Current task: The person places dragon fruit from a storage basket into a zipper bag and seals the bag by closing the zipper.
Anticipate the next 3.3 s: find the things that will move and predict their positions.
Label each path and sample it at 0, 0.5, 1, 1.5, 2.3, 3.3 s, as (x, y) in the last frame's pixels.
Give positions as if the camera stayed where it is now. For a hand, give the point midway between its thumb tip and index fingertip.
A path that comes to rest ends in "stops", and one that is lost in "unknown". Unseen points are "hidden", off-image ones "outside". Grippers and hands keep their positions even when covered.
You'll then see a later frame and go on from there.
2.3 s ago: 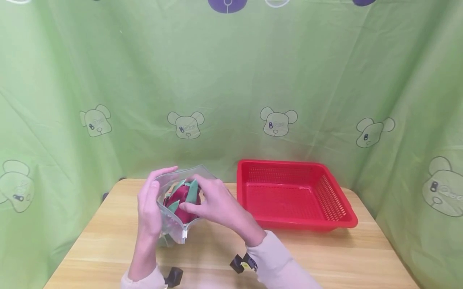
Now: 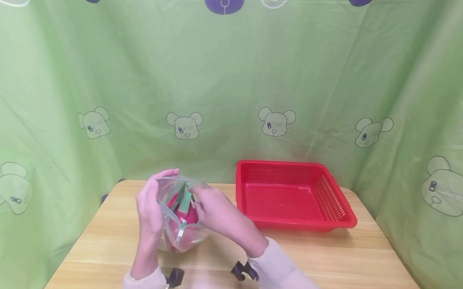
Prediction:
clear printed zipper bag: (182, 215) (184, 216) (188, 215) (189, 210) (193, 196) (190, 190)
dragon fruit: (184, 209) (186, 214) (187, 220) (192, 215) (196, 202) (189, 201)
left hand: (176, 175) (181, 176) (186, 179) (196, 187) (183, 196) (181, 165)
right hand: (203, 196) (212, 182) (214, 177) (218, 166) (231, 152) (235, 155)

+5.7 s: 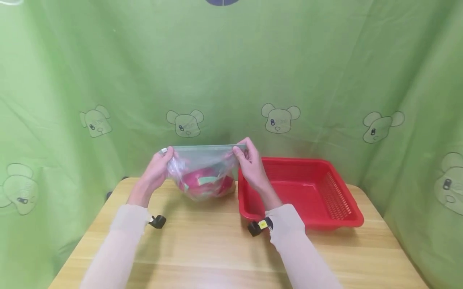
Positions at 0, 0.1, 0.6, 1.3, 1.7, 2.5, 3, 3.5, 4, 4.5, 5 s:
clear printed zipper bag: (205, 172) (204, 174) (205, 184) (199, 200) (202, 203) (204, 200) (203, 200) (204, 201) (203, 208) stops
dragon fruit: (202, 181) (201, 184) (201, 195) (196, 209) (200, 211) (204, 206) stops
dragon fruit: (223, 185) (223, 186) (218, 185) (212, 183) (213, 188) (213, 182) stops
left hand: (187, 151) (187, 155) (190, 167) (187, 185) (190, 192) (190, 198) (182, 216) (185, 223) (177, 224) (183, 224) (182, 227)
right hand: (245, 148) (245, 153) (246, 167) (234, 189) (234, 210) (234, 217) (242, 223) (242, 231) (239, 234) (237, 235) (237, 240)

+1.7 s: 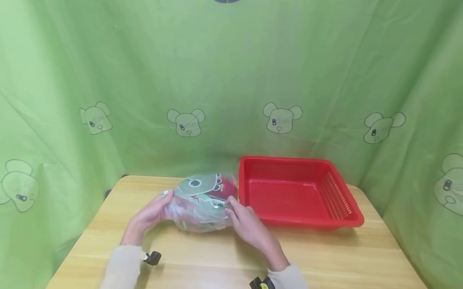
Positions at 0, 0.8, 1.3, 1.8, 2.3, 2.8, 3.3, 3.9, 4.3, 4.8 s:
clear printed zipper bag: (203, 202) (205, 199) (204, 199) (205, 200) (205, 207) (203, 209) stops
left hand: (191, 191) (191, 197) (183, 215) (185, 222) (178, 223) (184, 223) (182, 226) (182, 225) (182, 229) (179, 229)
right hand: (236, 209) (235, 217) (243, 223) (243, 230) (240, 234) (239, 235) (238, 240) (237, 236) (222, 237) (191, 271)

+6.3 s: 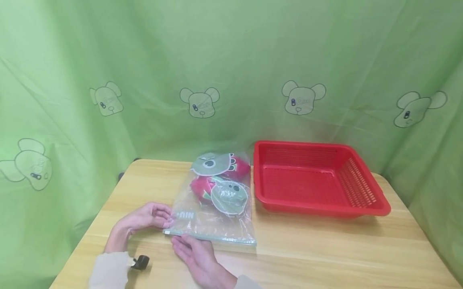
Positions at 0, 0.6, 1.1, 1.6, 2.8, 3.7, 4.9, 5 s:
right hand: (193, 233) (183, 231) (181, 230) (182, 230) (191, 232) (196, 235) (205, 237) (206, 237)

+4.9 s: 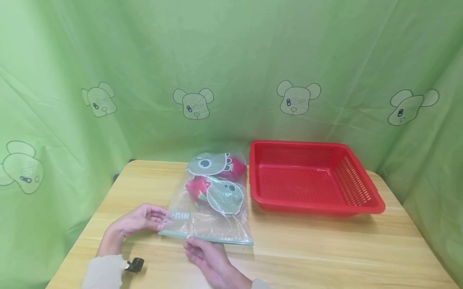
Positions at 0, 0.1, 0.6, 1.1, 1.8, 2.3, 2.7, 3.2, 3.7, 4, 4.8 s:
right hand: (201, 238) (202, 237) (207, 238) (211, 238) (215, 238) (220, 238) (224, 238) (225, 238) (228, 238) (229, 237) (238, 237)

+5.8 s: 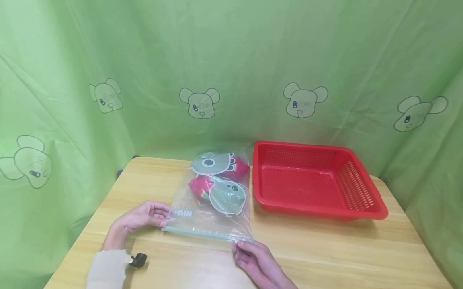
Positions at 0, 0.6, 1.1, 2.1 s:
right hand: (249, 241) (255, 240) (262, 243) (263, 243)

